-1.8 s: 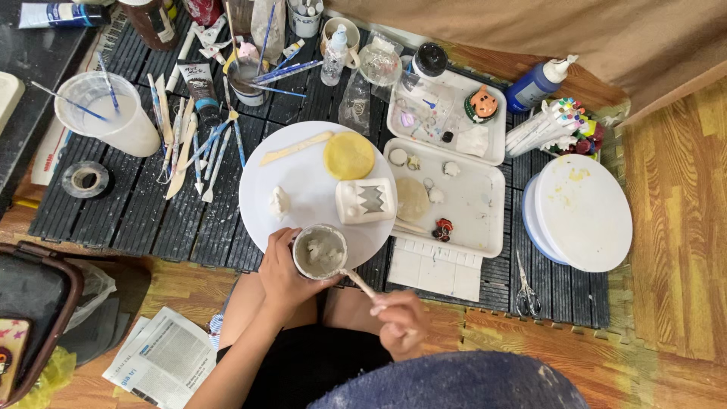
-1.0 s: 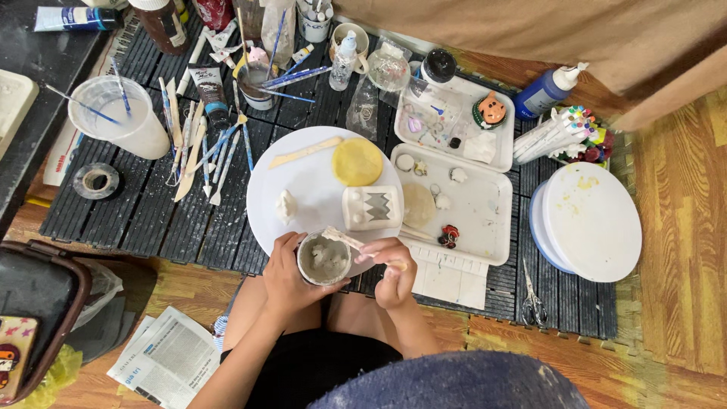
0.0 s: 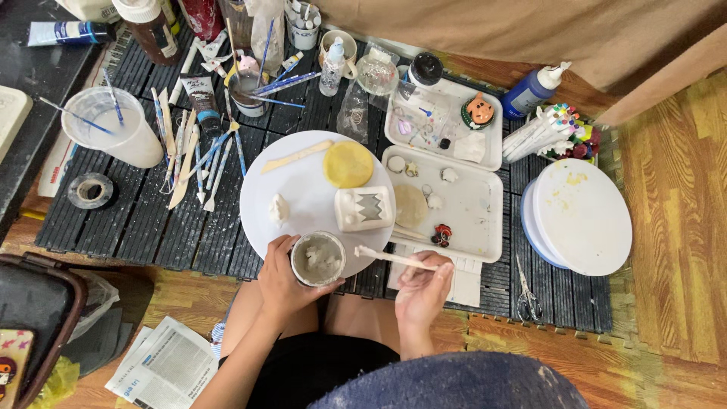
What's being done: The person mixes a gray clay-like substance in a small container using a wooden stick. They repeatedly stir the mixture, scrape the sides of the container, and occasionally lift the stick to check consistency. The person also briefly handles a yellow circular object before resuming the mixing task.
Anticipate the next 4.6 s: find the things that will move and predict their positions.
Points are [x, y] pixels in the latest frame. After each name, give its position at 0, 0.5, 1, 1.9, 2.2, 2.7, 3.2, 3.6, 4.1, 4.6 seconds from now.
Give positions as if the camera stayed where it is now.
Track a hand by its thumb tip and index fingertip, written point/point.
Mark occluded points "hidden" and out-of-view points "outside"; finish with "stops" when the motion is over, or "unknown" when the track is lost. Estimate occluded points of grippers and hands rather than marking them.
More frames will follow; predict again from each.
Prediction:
wooden mixing stick: [395, 259] [377, 264] [393, 265] [365, 268] [375, 270] [353, 251] [353, 256] [371, 259] [389, 245] [340, 240]
left hand: [339, 278]/[296, 237] [339, 278]/[297, 237] [337, 280]/[294, 237] [334, 279]/[293, 235] [333, 278]/[293, 235] [333, 279]/[293, 235] [331, 277]/[294, 232] [329, 277]/[293, 231] [328, 291]/[283, 238] [323, 292]/[291, 237]
right hand: [450, 266]/[429, 265] [426, 260]/[406, 269] [443, 263]/[426, 274] [391, 276]/[389, 280] [403, 280]/[402, 284] [397, 256]/[387, 254] [395, 251]/[392, 247] [414, 253]/[412, 249] [430, 252]/[419, 246] [379, 238]/[368, 239]

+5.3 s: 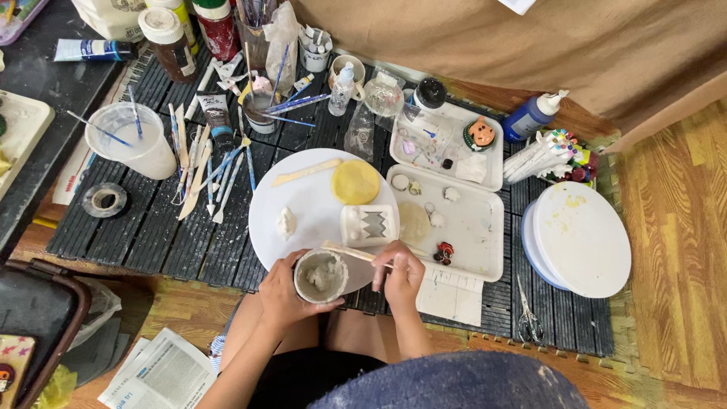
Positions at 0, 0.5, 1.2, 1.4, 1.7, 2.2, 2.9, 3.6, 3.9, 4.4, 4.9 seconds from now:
wooden mixing stick: [358, 254] [362, 259] [381, 294] [384, 270] [376, 256] [368, 260] [371, 271] [354, 258] [365, 264] [371, 283] [356, 259]
left hand: [341, 296]/[305, 253] [342, 295]/[306, 252] [339, 295]/[305, 251] [339, 297]/[306, 253] [334, 301]/[308, 249] [306, 298]/[298, 242] [310, 300]/[298, 244] [312, 301]/[299, 246] stops
right hand: [404, 258]/[380, 266] [411, 269]/[384, 273] [428, 313]/[402, 313] [428, 281]/[411, 287] [430, 263]/[401, 261] [428, 255]/[406, 273] [428, 274]/[403, 294] [411, 256]/[389, 280] [426, 264]/[400, 286] [435, 289]/[406, 309] [415, 260]/[389, 283]

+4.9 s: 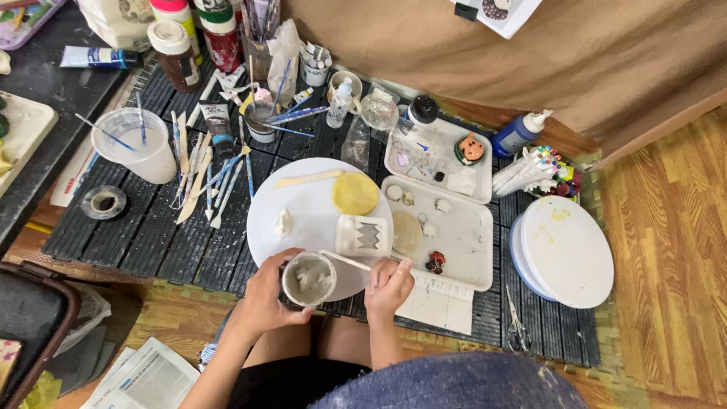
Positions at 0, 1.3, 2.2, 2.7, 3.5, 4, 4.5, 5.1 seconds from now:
wooden mixing stick: [353, 262] [347, 261] [346, 243] [379, 260] [366, 276] [391, 268] [359, 281] [365, 284]
left hand: [314, 305]/[293, 254] [312, 304]/[301, 250] [314, 301]/[298, 250] [311, 302]/[298, 250] [310, 303]/[298, 249] [315, 305]/[296, 253] [328, 304]/[296, 252] [332, 306]/[301, 253]
right hand: [411, 263]/[385, 286] [393, 266]/[376, 288] [403, 218]/[383, 248] [441, 238]/[418, 261] [428, 261]/[409, 281] [446, 270]/[433, 280] [399, 275]/[383, 276] [374, 284]/[383, 264]

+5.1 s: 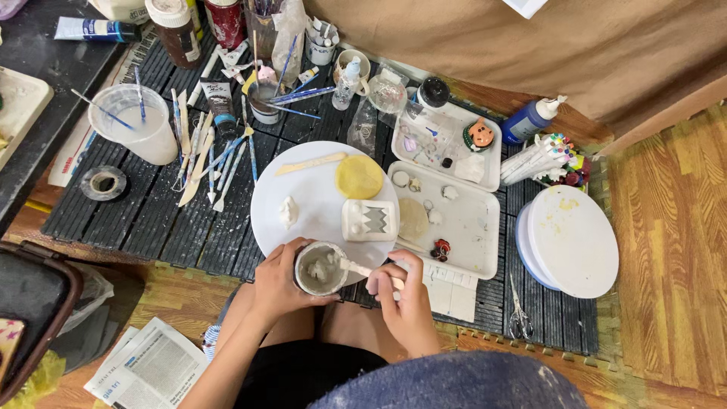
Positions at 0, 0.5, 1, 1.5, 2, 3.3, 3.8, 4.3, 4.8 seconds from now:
wooden mixing stick: [371, 274] [369, 283] [364, 262] [342, 246] [324, 253] [364, 276] [352, 251] [372, 257] [370, 267]
right hand: [380, 275]/[390, 255] [376, 283]/[374, 276] [368, 262]/[373, 259] [344, 242]/[345, 238] [324, 257]/[316, 252] [370, 281]/[365, 276] [365, 250]/[350, 247] [397, 247]/[378, 251] [394, 269]/[387, 266]

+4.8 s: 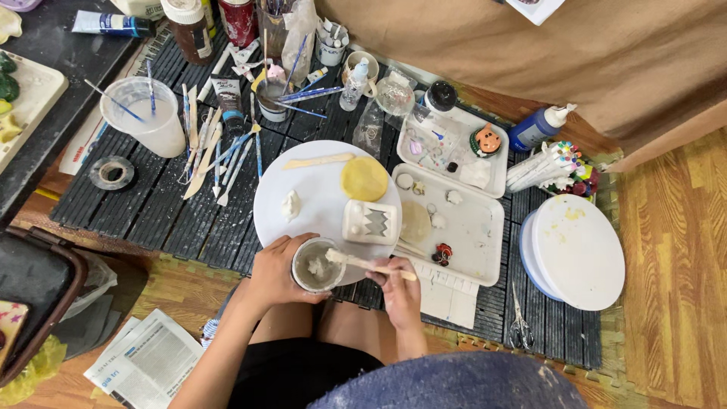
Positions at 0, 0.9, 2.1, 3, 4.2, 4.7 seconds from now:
wooden mixing stick: [371, 266] [398, 270] [399, 274] [415, 274] [401, 278] [384, 290]
left hand: [327, 293]/[315, 238] [330, 299]/[318, 242] [343, 293]/[323, 240] [340, 298]/[321, 242] [341, 297]/[320, 239] [342, 291]/[309, 246]
right hand: [396, 269]/[388, 266] [423, 275]/[418, 271] [432, 271]/[424, 274] [436, 267]/[440, 269] [430, 290]/[424, 287] [418, 304]/[413, 304]

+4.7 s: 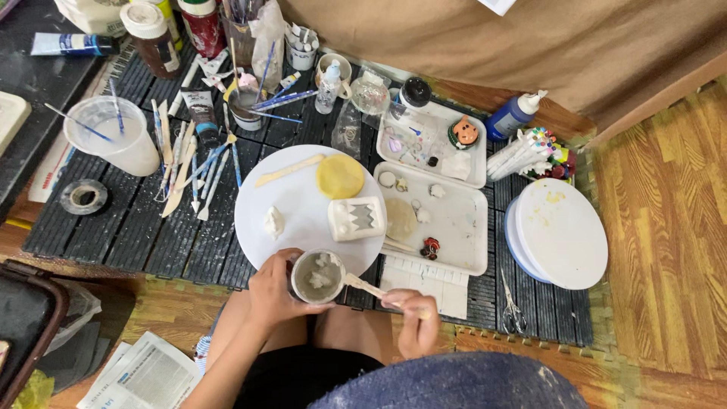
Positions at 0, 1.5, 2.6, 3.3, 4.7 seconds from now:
small round container of gray clay: [317, 277] [331, 285] [319, 265] [303, 264] [309, 264]
wooden mixing stick: [376, 292] [386, 289] [387, 292] [327, 291] [367, 270]
left hand: [335, 297]/[298, 253] [346, 311]/[303, 262] [319, 294]/[291, 244] [309, 294]/[289, 234] [320, 292]/[290, 236]
right hand: [410, 302]/[405, 303] [421, 323]/[401, 310] [404, 299]/[401, 296] [357, 299]/[346, 299] [382, 265]/[382, 255]

